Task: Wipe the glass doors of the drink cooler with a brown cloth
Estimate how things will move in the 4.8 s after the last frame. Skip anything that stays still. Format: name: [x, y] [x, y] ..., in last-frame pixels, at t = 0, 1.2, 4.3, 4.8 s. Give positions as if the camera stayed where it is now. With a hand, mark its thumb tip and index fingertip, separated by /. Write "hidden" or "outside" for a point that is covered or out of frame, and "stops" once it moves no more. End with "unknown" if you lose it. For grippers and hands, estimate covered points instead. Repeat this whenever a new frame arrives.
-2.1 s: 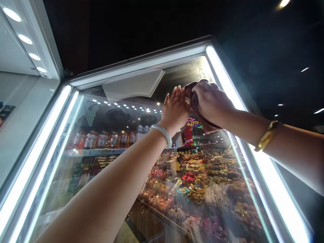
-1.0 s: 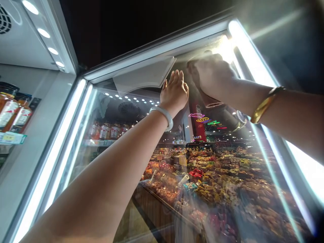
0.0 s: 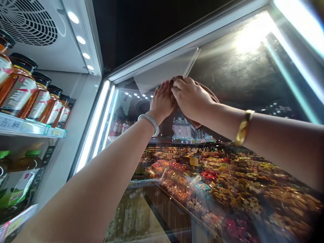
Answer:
brown cloth: [195, 100] [167, 110] [124, 185] [153, 198]
glass cooler door: [202, 142] [196, 139] [174, 187] [181, 187]
left hand: [172, 93]/[172, 82] [149, 105]/[151, 92] [118, 186]/[122, 169] [146, 210]/[145, 186]
right hand: [181, 91]/[176, 89] [147, 106]/[144, 100] [107, 190]/[106, 178] [145, 217]/[139, 190]

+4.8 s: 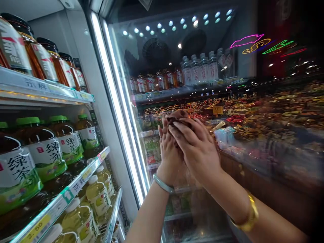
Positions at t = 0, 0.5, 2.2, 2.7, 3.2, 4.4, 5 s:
brown cloth: [190, 132] [240, 142] hidden outside outside [217, 211] [216, 206]
glass cooler door: [218, 122] [241, 112] [270, 124] [246, 131] [239, 135] [224, 150] [216, 156]
left hand: [182, 143]/[178, 126] [224, 155]/[223, 133] outside outside outside/[310, 226] [208, 215]/[200, 195] outside/[203, 221]
right hand: [185, 145]/[174, 127] [225, 161]/[221, 141] outside outside outside [217, 231]/[203, 226] [211, 228]/[201, 212]

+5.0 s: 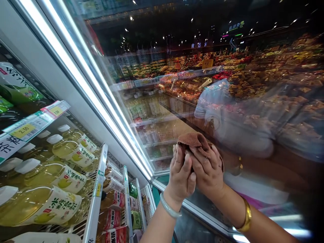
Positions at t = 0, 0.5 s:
brown cloth: [197, 146] [203, 153]
left hand: [192, 176]/[185, 159] [212, 167]/[198, 148]

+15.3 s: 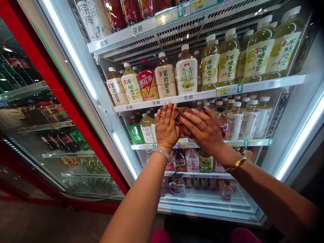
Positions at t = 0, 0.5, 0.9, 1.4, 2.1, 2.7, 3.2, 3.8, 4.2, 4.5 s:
brown cloth: [186, 120] [194, 108] [192, 106] [214, 105] [192, 114] [199, 109] [190, 117] [205, 99] [195, 101] [186, 113]
right hand: [190, 128]/[182, 120] [198, 119]/[192, 107] [199, 118]/[193, 106] [211, 118]/[209, 107] [198, 124]/[195, 113] [192, 130]/[184, 118] [190, 129]/[179, 120] [200, 121]/[196, 109] [194, 121]/[187, 110] [185, 126]/[177, 118]

